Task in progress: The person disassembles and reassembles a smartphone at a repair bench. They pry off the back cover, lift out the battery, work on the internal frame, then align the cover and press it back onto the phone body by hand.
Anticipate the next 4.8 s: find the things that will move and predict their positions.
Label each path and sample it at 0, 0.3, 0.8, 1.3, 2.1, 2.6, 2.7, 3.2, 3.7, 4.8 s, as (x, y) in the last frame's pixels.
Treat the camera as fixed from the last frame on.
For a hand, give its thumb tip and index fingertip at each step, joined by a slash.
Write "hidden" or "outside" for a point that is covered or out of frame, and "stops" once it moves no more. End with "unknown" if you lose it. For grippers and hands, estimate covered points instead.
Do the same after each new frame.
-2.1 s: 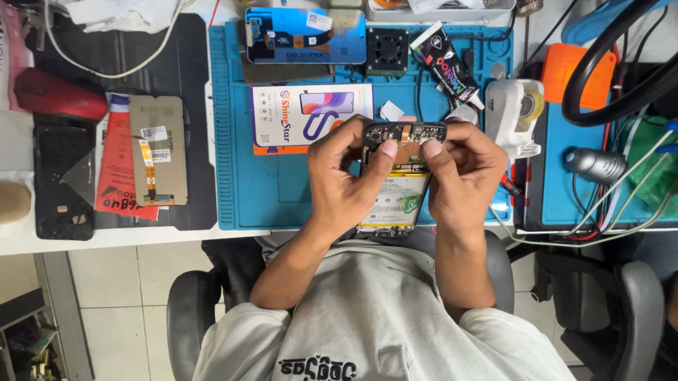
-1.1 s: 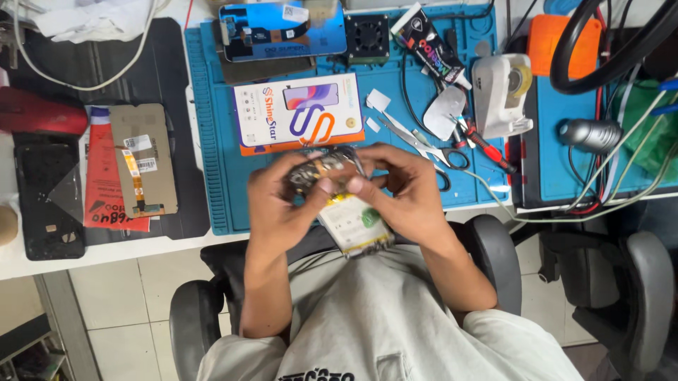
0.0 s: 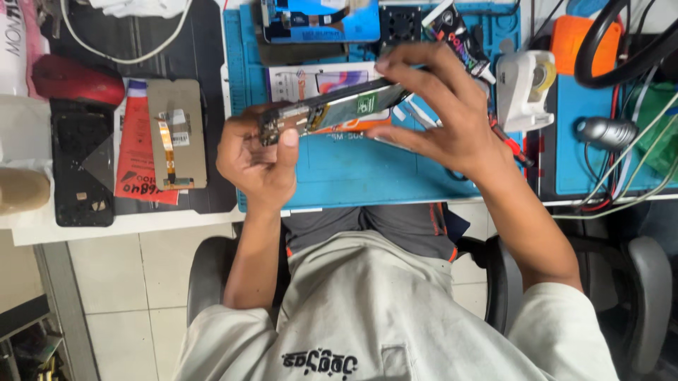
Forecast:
opened smartphone with exposed battery: (335, 110) (334, 121) (340, 112) (341, 115) (358, 108) (359, 109) (360, 110) (366, 120) (375, 127) (383, 138)
left hand: (289, 134)/(267, 127) (286, 135)/(270, 130) (291, 106)/(275, 104) (306, 94)/(289, 85) (327, 82)/(315, 77) (334, 82)/(318, 81) (339, 84)/(321, 80) (349, 97)/(327, 87) (364, 103)/(340, 102) (383, 118)/(356, 113)
right hand: (375, 132)/(388, 72) (412, 101)/(394, 87) (416, 112)/(397, 91) (411, 130)/(385, 94) (436, 147)/(409, 94) (433, 143)/(409, 95) (429, 142)/(410, 98) (420, 125)/(413, 103) (415, 111)/(415, 106) (419, 105)/(420, 92)

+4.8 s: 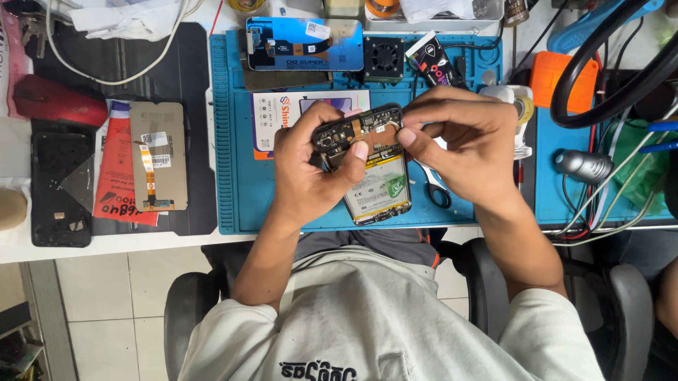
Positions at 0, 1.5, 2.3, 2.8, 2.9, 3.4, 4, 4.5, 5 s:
opened smartphone with exposed battery: (366, 164) (371, 180) (372, 199) (378, 196) (378, 195) (378, 195) (368, 183) (371, 183) (365, 184)
left hand: (366, 144)/(340, 137) (369, 154)/(347, 153) (378, 184)/(355, 177) (389, 176)/(364, 170) (389, 176)/(362, 171) (391, 177)/(362, 171) (398, 166)/(361, 156) (401, 173)/(360, 168) (389, 163)/(346, 165)
right hand: (402, 133)/(403, 121) (405, 161)/(405, 143) (414, 188)/(418, 170) (422, 170)/(419, 159) (424, 169)/(419, 158) (426, 169)/(423, 157) (409, 156)/(414, 149) (412, 156)/(433, 142) (415, 170)/(421, 145)

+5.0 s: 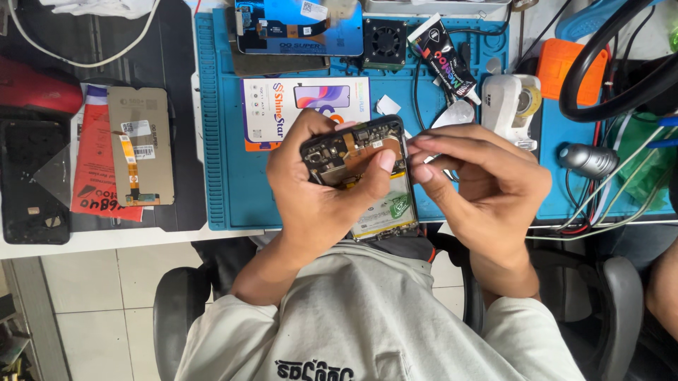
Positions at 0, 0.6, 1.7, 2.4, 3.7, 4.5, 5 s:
opened smartphone with exposed battery: (366, 178) (368, 181) (373, 162) (372, 164) (384, 201) (388, 196) (387, 208)
left hand: (391, 155)/(345, 157) (393, 158)/(349, 155) (391, 123)/(360, 133) (383, 122)/(361, 124) (415, 198)/(381, 190) (413, 182)/(379, 185) (419, 194)/(380, 192)
right hand: (419, 163)/(426, 136) (421, 161)/(422, 143) (433, 189)/(427, 151) (434, 229)/(432, 170) (427, 174)/(449, 167) (434, 161)/(443, 157) (426, 185)/(438, 164)

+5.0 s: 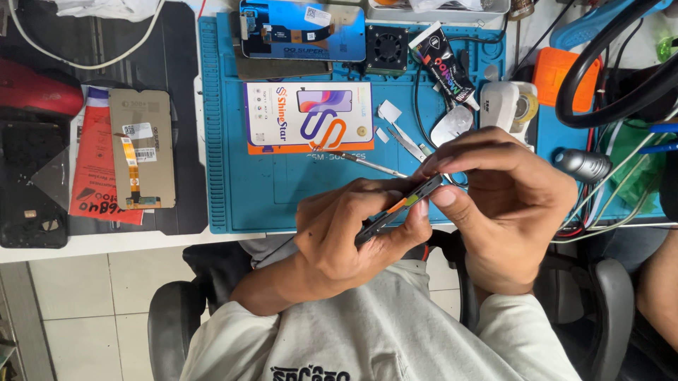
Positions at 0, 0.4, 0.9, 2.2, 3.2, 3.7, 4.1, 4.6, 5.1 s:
opened smartphone with exposed battery: (396, 212) (397, 211) (398, 207) (408, 213) (413, 217) (413, 221) (399, 210) (407, 211) (410, 208)
left hand: (427, 198)/(389, 196) (425, 200)/(388, 200) (426, 197)/(389, 195) (432, 200)/(402, 196) (435, 207)/(405, 208) (435, 211)/(403, 213) (430, 202)/(390, 201) (432, 201)/(396, 200) (435, 200)/(399, 198)
right hand: (435, 189)/(446, 169) (431, 183)/(442, 172) (434, 181)/(441, 164) (447, 196)/(449, 171) (447, 194)/(455, 170) (452, 206)/(457, 178) (441, 182)/(464, 179) (441, 176)/(461, 180) (446, 174)/(464, 179)

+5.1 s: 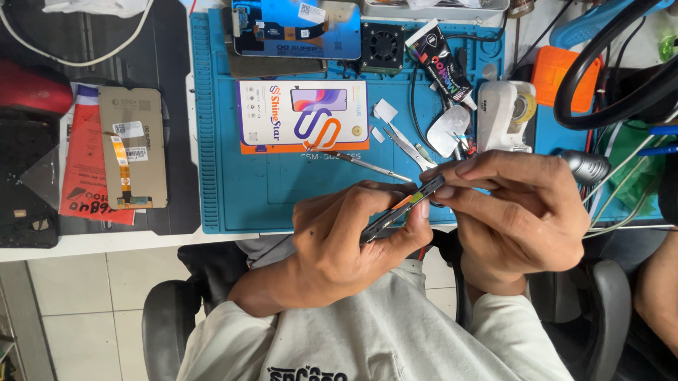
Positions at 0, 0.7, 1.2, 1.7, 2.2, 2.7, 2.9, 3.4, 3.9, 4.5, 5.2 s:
opened smartphone with exposed battery: (400, 212) (406, 216) (412, 216) (410, 224) (394, 241) (402, 256) (399, 258) (394, 257) (392, 256) (395, 250) (385, 225)
left hand: (425, 203)/(389, 202) (431, 204)/(399, 202) (436, 205)/(403, 206) (443, 217)/(404, 215) (437, 239)/(392, 231) (446, 255)/(405, 243) (446, 260)/(399, 248) (438, 258)/(390, 247) (436, 248)/(393, 246) (435, 244)/(391, 238) (415, 201)/(371, 202)
right hand: (437, 177)/(455, 182) (442, 178)/(460, 182) (448, 179)/(459, 188) (461, 225)/(452, 205) (449, 254)/(444, 235) (458, 264)/(454, 254) (454, 266)/(449, 258) (437, 254)/(463, 241) (434, 242)/(453, 232) (437, 240)/(457, 214) (434, 201)/(439, 176)

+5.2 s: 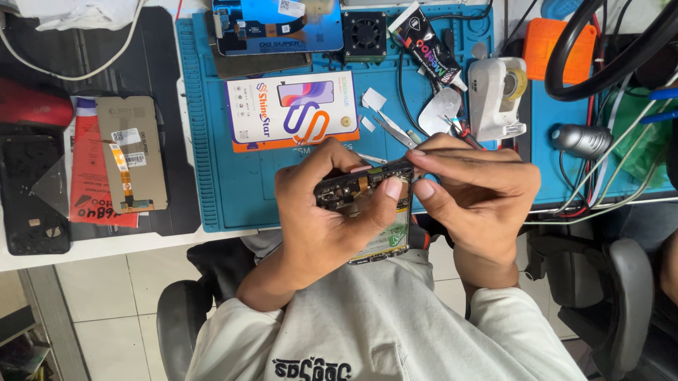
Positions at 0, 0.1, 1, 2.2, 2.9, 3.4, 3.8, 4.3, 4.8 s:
opened smartphone with exposed battery: (371, 208) (372, 209) (375, 192) (405, 188) (413, 187) (401, 160) (384, 146) (392, 116) (391, 99)
left hand: (398, 183)/(355, 187) (399, 183)/(355, 187) (397, 159)/(358, 166) (430, 143)/(394, 159) (438, 137)/(404, 153) (420, 107)/(386, 128) (385, 82)/(370, 101) (402, 110)/(381, 69) (439, 179)/(375, 89)
right hand: (419, 181)/(423, 156) (419, 181)/(424, 155) (413, 175)/(423, 135) (453, 167)/(462, 133) (450, 200)/(460, 166) (448, 210)/(454, 168) (443, 201)/(447, 169) (451, 179)/(460, 151) (456, 170)/(465, 140)

